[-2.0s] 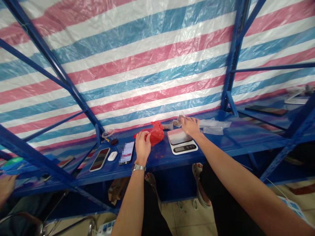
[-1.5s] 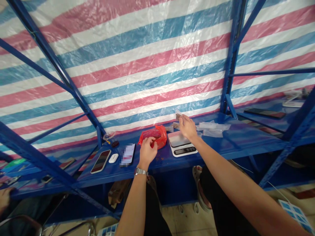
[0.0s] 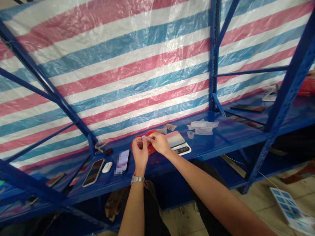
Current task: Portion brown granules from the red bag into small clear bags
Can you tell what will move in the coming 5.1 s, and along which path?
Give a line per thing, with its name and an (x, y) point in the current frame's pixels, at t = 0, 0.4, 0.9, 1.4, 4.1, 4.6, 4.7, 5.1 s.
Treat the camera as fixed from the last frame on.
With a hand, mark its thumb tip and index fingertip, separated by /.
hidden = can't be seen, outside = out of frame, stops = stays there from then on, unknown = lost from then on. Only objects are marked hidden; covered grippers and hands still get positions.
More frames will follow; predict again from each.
left hand: (145, 140)/(142, 138) (144, 141)/(142, 146) (145, 139)/(146, 139) (145, 140)/(146, 141) unknown
right hand: (149, 139)/(146, 141) (150, 136)/(148, 138) (147, 140)/(145, 142) (147, 140)/(147, 143) (146, 143)/(144, 135) stops

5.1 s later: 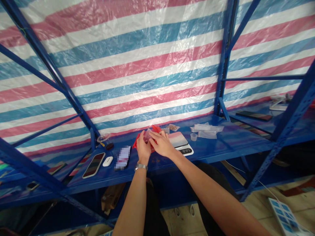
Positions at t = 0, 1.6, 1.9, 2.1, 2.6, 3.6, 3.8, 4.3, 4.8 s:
small clear bag of brown granules: (165, 130) (165, 130) (165, 130) (165, 130) (164, 130) (144, 137) (146, 137) stops
left hand: (150, 141)/(145, 131) (141, 143)/(141, 135) (139, 146)/(141, 139) (139, 147)/(142, 140) (140, 146)/(143, 140) (146, 136)/(145, 135) (149, 138)/(145, 133) (146, 140)/(140, 133) (148, 137)/(148, 138)
right hand: (151, 139)/(147, 133) (173, 128)/(173, 131) (164, 133)/(164, 133) (161, 132)/(164, 135) (159, 132)/(161, 134) (149, 136)/(143, 137) (154, 132)/(150, 129) (154, 134)/(151, 136) (149, 139)/(148, 142)

